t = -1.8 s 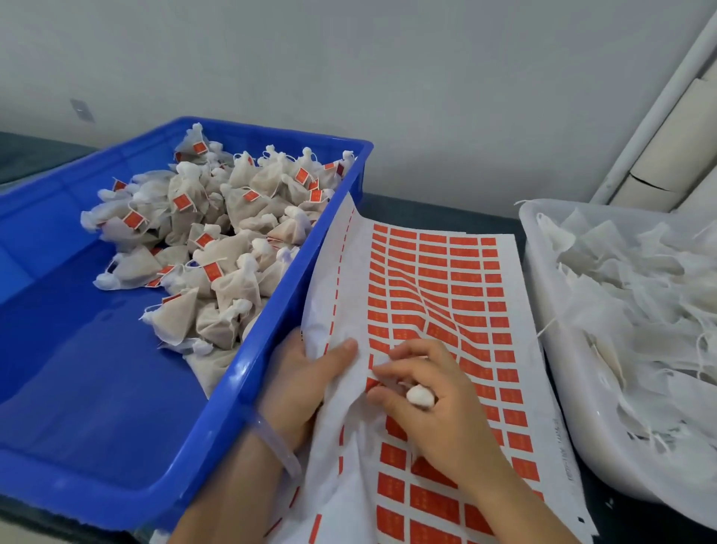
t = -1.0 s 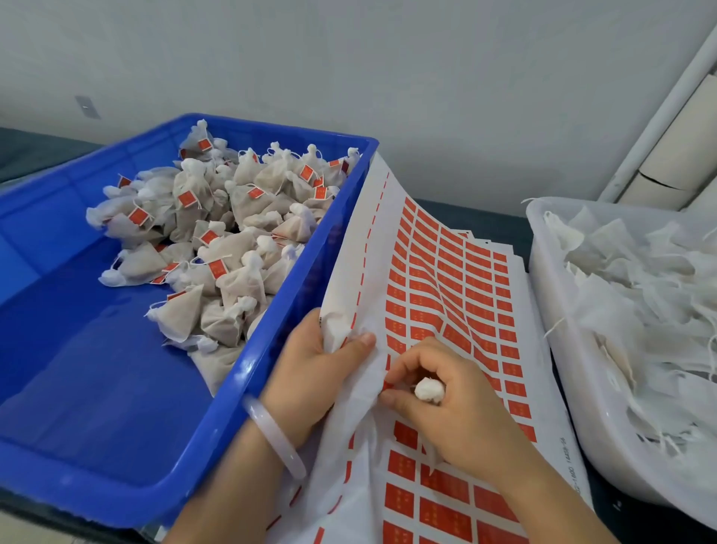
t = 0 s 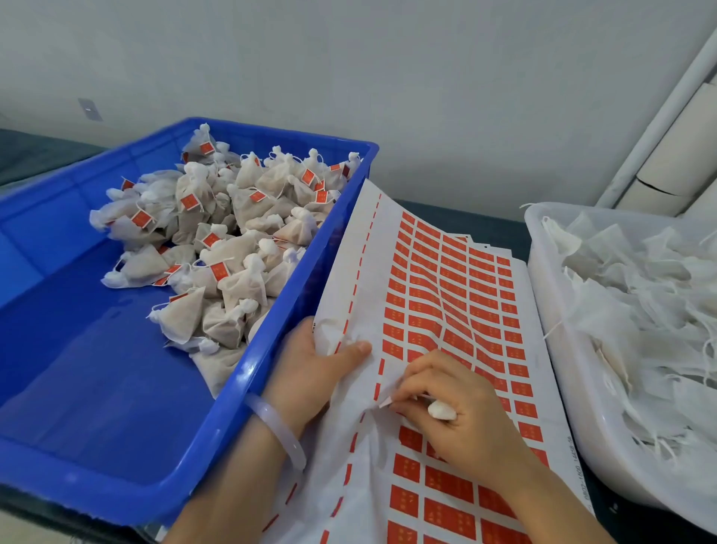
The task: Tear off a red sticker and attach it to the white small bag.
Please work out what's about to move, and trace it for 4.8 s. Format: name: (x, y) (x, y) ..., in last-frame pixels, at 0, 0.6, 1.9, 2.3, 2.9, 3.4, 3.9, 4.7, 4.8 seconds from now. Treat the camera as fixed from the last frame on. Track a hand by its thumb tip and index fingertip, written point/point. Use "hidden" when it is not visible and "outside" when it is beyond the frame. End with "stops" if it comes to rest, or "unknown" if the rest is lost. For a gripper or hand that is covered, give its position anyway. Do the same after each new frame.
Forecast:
red sticker: (397, 398) (439, 403) (432, 359) (443, 364) (412, 371) (408, 373) (406, 368) (404, 361) (403, 358)
small white drawstring bag: (441, 413) (489, 439) (459, 417) (421, 425) (418, 434) stops
left hand: (370, 334)/(348, 314) (356, 345)/(316, 302) (397, 382)/(399, 385) (398, 354)/(413, 367) (392, 349)/(404, 354) (393, 353)/(400, 358) (394, 352)/(398, 361) (395, 342)/(396, 343) (411, 361)/(401, 339)
right hand: (390, 399)/(384, 395) (441, 392)/(444, 391) (442, 352)/(429, 347) (452, 361)/(434, 358) (416, 376)/(424, 342) (400, 368)/(432, 337) (396, 364)/(430, 336) (397, 364)/(396, 352) (403, 364)/(398, 350)

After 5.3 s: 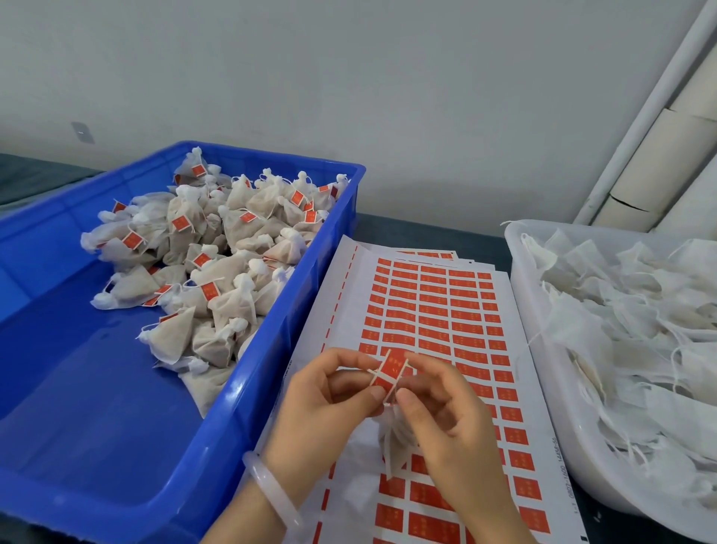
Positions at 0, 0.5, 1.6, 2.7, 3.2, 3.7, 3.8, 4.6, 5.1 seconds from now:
red sticker: (389, 374) (384, 375) (393, 386) (393, 387) (392, 388) (385, 383) (385, 381) (386, 374) hidden
small white drawstring bag: (395, 440) (400, 444) (405, 447) (408, 448) (410, 453) (412, 450) (412, 449) (404, 450) (335, 362)
left hand: (386, 384)/(381, 363) (382, 383)/(363, 377) (394, 391)/(399, 370) (399, 376)/(400, 368) (395, 373)/(400, 368) (387, 390)/(381, 352) (386, 383)/(376, 353) (394, 368)/(379, 330) (385, 362)/(384, 340)
right hand: (394, 393)/(398, 362) (386, 392)/(400, 369) (389, 389)/(410, 374) (391, 386)/(410, 383) (381, 390)/(380, 378) (389, 383)/(388, 383) (388, 381)/(387, 382) (385, 380)/(382, 382) (467, 357)/(440, 332)

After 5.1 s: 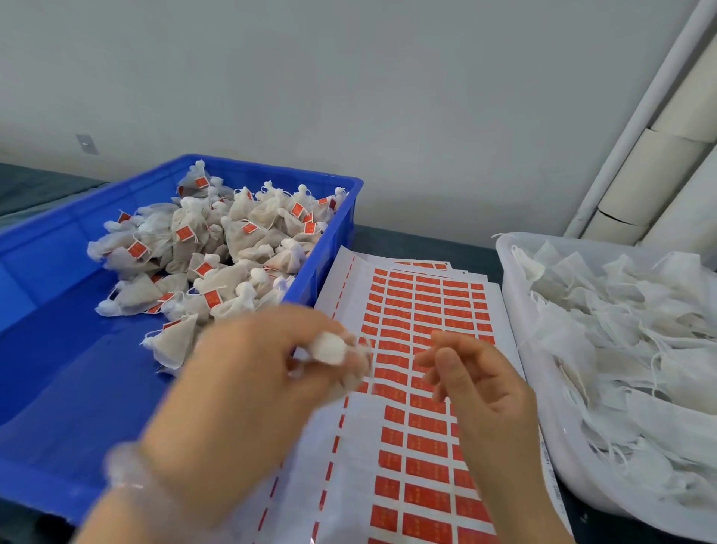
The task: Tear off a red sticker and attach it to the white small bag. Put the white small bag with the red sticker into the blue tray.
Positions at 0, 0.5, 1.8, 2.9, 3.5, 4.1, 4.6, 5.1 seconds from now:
small white drawstring bag: (334, 361) (248, 306) (259, 283) stops
small white drawstring bag: (563, 340) (563, 340) (579, 346) (406, 382) (414, 393) (410, 405) (399, 412) (405, 393)
left hand: (379, 363)/(378, 343) (261, 310)/(254, 309) (445, 399)/(446, 393) (416, 345)/(424, 352) (426, 358)/(422, 362) (425, 377)/(427, 381) (415, 383)/(416, 386) (421, 371)/(409, 376)
right hand: (455, 359)/(431, 338) (405, 357)/(387, 355) (597, 356)/(589, 368) (410, 378)/(426, 353) (434, 367)/(426, 366) (448, 368)/(434, 363) (472, 357)/(460, 358) (442, 392)/(423, 387)

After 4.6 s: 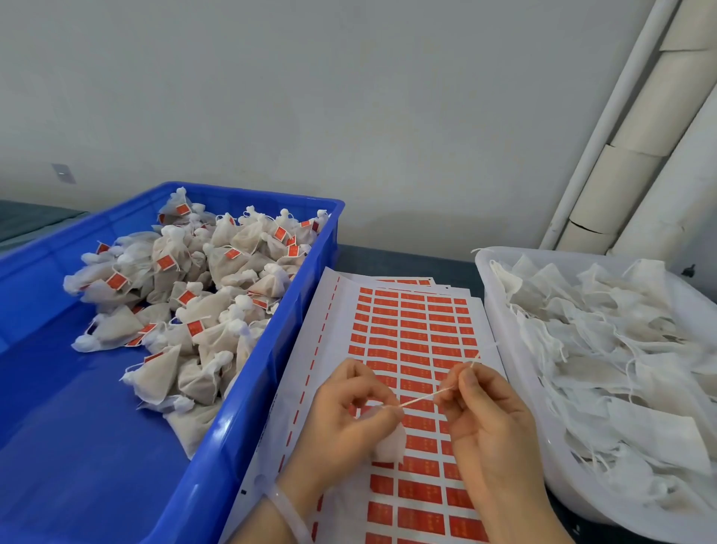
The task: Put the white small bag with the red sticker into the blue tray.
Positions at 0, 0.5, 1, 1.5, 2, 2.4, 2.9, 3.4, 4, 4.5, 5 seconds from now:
small white drawstring bag: (387, 435) (391, 416) (410, 431) (405, 433) (395, 447) (394, 448) (395, 418) (397, 441) (390, 438) (384, 441) (395, 446)
left hand: (402, 404)/(403, 406) (408, 391)/(396, 397) (406, 433)/(389, 415) (399, 401)/(412, 394) (400, 436)/(395, 430) (386, 442)/(389, 447) (426, 422)/(427, 407) (416, 442)/(421, 415) (406, 416)/(425, 396) (408, 425)/(416, 387) (420, 422)/(437, 418)
right hand: (456, 374)/(444, 376) (428, 412)/(409, 408) (410, 396)/(394, 409) (411, 401)/(400, 406) (396, 415)/(389, 428) (403, 416)/(392, 430) (407, 413)/(402, 415) (401, 421)/(397, 417) (408, 418)/(396, 410) (405, 432)/(390, 423) (418, 423)/(407, 422)

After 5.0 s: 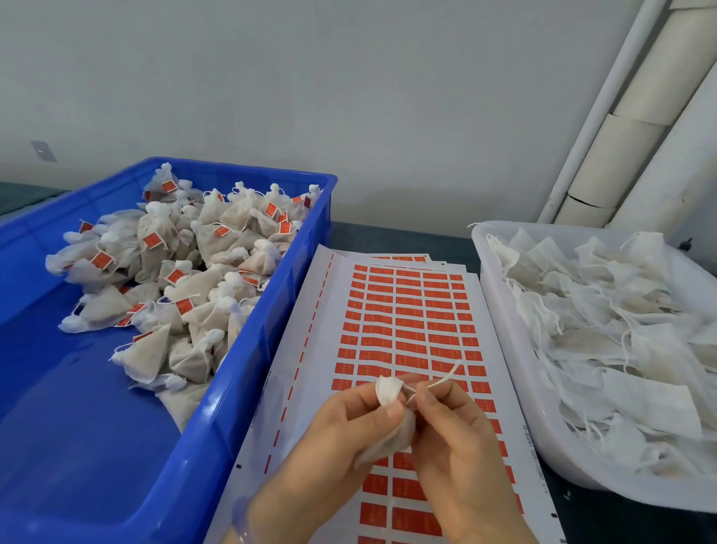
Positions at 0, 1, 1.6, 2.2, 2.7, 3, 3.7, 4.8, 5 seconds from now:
small white drawstring bag: (389, 419) (384, 431) (382, 441) (405, 426) (407, 427) (403, 428) (407, 415) (419, 436) (422, 448)
left hand: (415, 395)/(431, 391) (394, 400)/(397, 393) (388, 404)/(403, 400) (410, 380)/(412, 352) (398, 390)/(419, 407) (400, 385)/(417, 403) (408, 385)/(414, 388) (426, 410)/(425, 414) (426, 414)/(425, 418)
right hand: (412, 396)/(400, 395) (384, 380)/(376, 389) (385, 394)/(379, 405) (397, 389)/(405, 362) (404, 393)/(399, 392) (394, 400)/(393, 394) (411, 383)/(410, 392) (427, 371)/(427, 380) (432, 370)/(431, 380)

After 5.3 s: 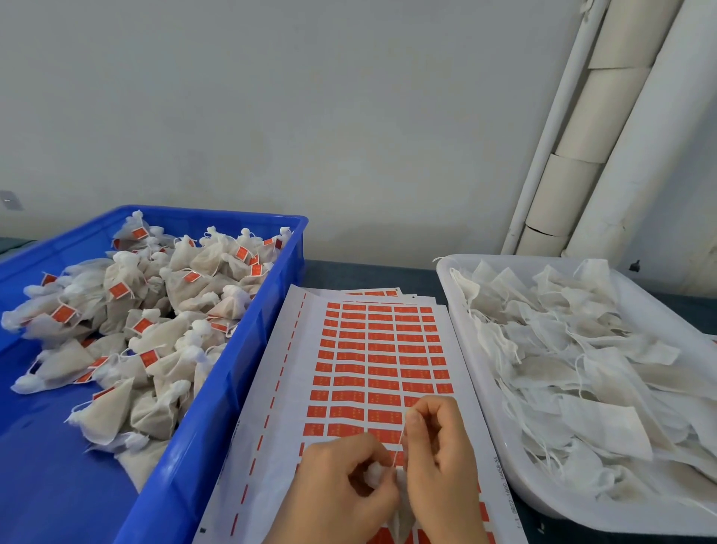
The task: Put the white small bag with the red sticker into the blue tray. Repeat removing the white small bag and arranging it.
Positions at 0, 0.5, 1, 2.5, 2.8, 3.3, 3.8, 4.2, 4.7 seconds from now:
small white drawstring bag: (397, 499) (398, 496) (381, 447) (361, 474) (349, 479) (284, 465) (282, 466) (280, 463) (276, 454)
left hand: (400, 459)/(399, 466) (404, 464)/(400, 463) (371, 429)/(377, 424) (366, 446)/(366, 449) (357, 443)/(358, 455) (286, 419)/(295, 427) (280, 423)/(291, 429) (277, 418)/(282, 423) (274, 410)/(281, 413)
right hand: (405, 405)/(405, 417) (411, 400)/(410, 409) (345, 472)/(353, 419) (363, 439)/(359, 432) (380, 435)/(386, 444) (362, 454)/(361, 425) (349, 427)/(349, 402) (311, 421)/(308, 402) (297, 454)/(310, 385)

